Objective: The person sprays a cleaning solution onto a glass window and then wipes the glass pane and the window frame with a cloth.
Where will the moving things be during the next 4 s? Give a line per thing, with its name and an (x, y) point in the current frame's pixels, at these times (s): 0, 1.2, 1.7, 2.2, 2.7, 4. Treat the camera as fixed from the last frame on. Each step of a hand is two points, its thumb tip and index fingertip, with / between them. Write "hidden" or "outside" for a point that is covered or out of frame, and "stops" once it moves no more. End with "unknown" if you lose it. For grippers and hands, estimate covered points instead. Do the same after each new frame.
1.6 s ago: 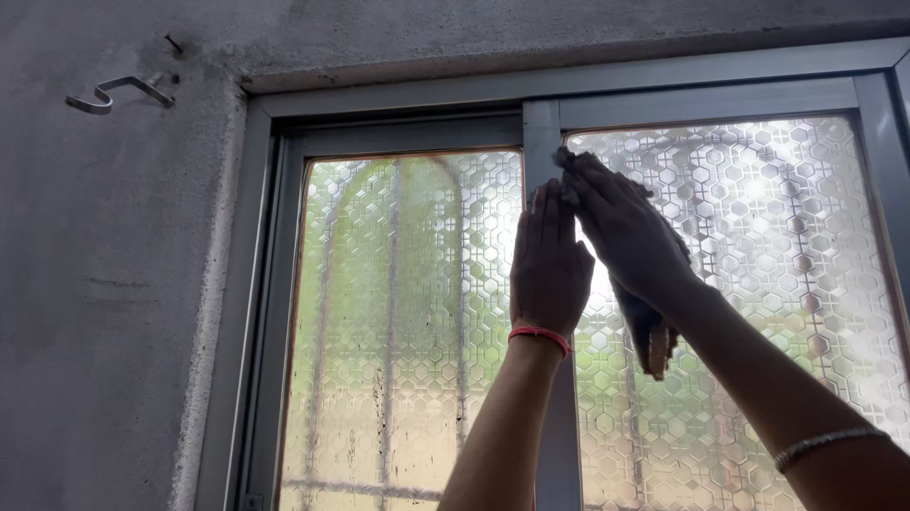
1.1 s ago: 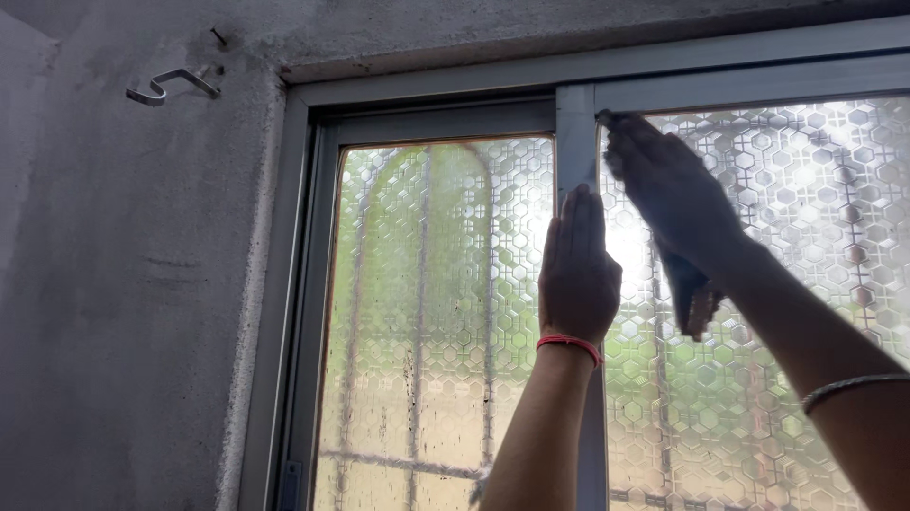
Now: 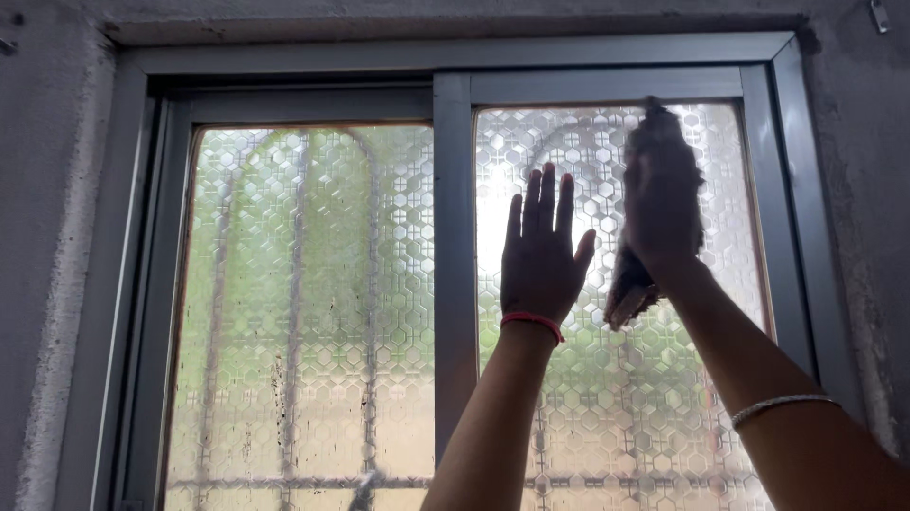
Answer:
brown-grey cleaning cloth: (657, 206) (687, 280) (637, 372) (498, 337) outside (706, 401)
left hand: (594, 230)/(564, 174) (547, 357)/(529, 291) (546, 359)/(524, 295) (492, 367)/(463, 305) outside/(454, 482) outside/(574, 459)
right hand: (635, 151)/(640, 129) (666, 214)/(676, 185) (591, 313)/(587, 261) (471, 300)/(476, 246) (492, 448)/(491, 389) (683, 351)/(680, 314)

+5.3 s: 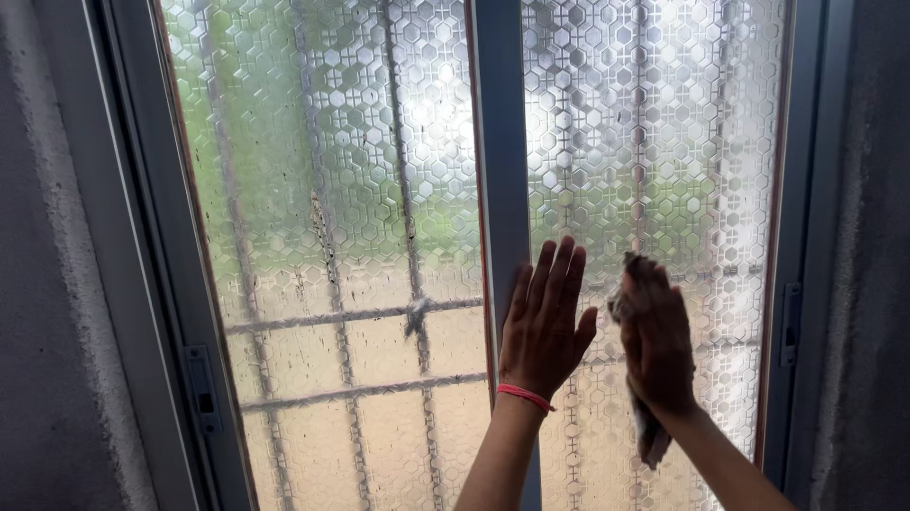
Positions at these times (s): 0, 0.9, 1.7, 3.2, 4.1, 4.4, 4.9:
brown-grey cleaning cloth: (641, 348) (759, 345) (812, 288) outside outside outside outside
left hand: (592, 306)/(578, 246) (596, 398)/(598, 346) (704, 408)/(716, 354) outside outside outside outside
right hand: (631, 311)/(623, 271) (752, 308)/(772, 270) (792, 247)/(803, 206) outside outside outside outside

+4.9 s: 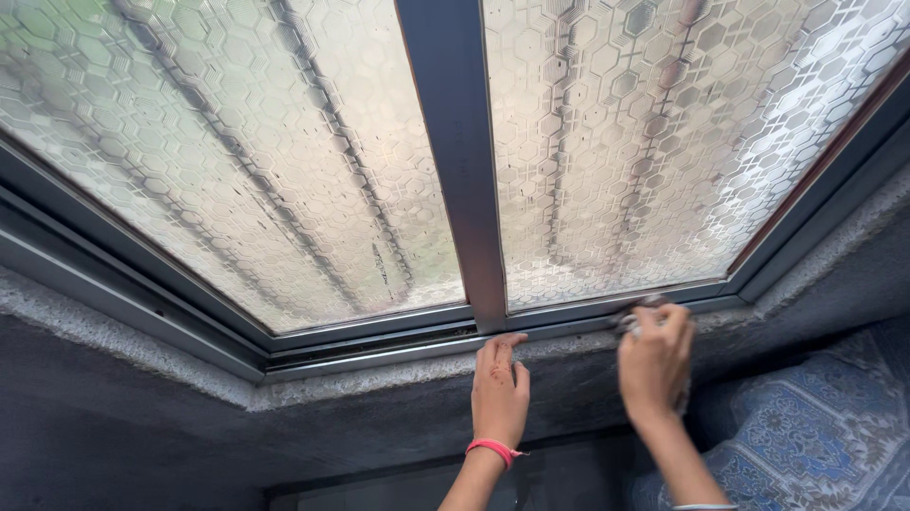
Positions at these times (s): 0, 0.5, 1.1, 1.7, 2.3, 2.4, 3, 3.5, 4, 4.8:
brown-grey cleaning cloth: (647, 324) (544, 299) (454, 273) (410, 211) (356, 143) (373, 176) (441, 329) hidden hidden outside
left hand: (519, 362)/(524, 340) (481, 362)/(483, 330) (409, 355)/(398, 308) (381, 330)/(383, 284) (376, 323)/(354, 262) (376, 328)/(360, 273) (389, 375)/(384, 329) outside outside outside
right hand: (633, 332)/(636, 313) (533, 327)/(544, 299) (460, 320)/(414, 298) (393, 252)/(378, 214) (348, 190)/(328, 130) (358, 222)/(341, 170) (442, 344)/(423, 322) unknown

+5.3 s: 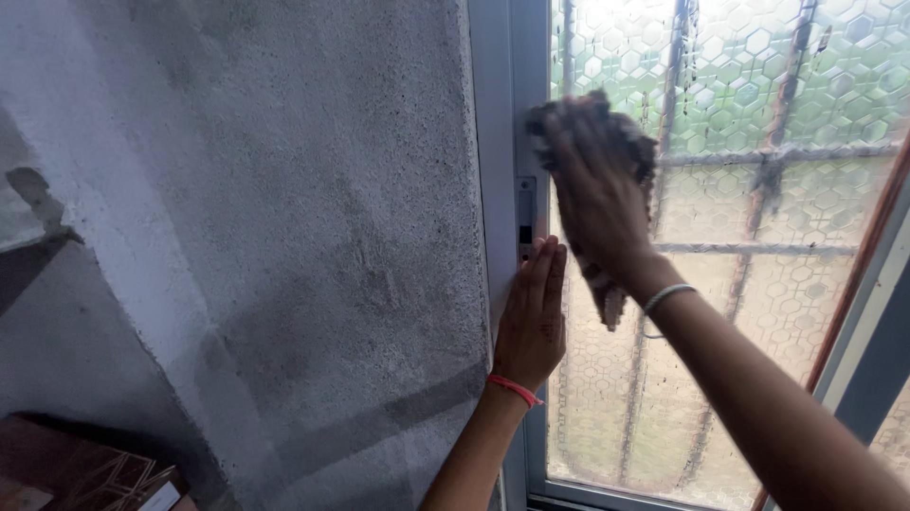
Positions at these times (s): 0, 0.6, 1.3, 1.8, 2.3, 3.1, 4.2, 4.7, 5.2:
brown-grey cleaning cloth: (597, 177) (585, 297) (532, 370) (563, 472) (534, 471) outside (561, 505) stops
left hand: (548, 298)/(561, 246) (522, 347)/(521, 288) (531, 447)/(528, 393) outside/(519, 476) outside outside outside/(525, 510) outside/(529, 496) outside/(527, 504)
right hand: (565, 165)/(551, 116) (565, 277)/(544, 246) (518, 408)/(510, 368) (563, 454)/(548, 423) (544, 476)/(527, 446) outside/(524, 490) (542, 506)/(534, 486) (535, 492)/(542, 482) (536, 499)/(544, 482)

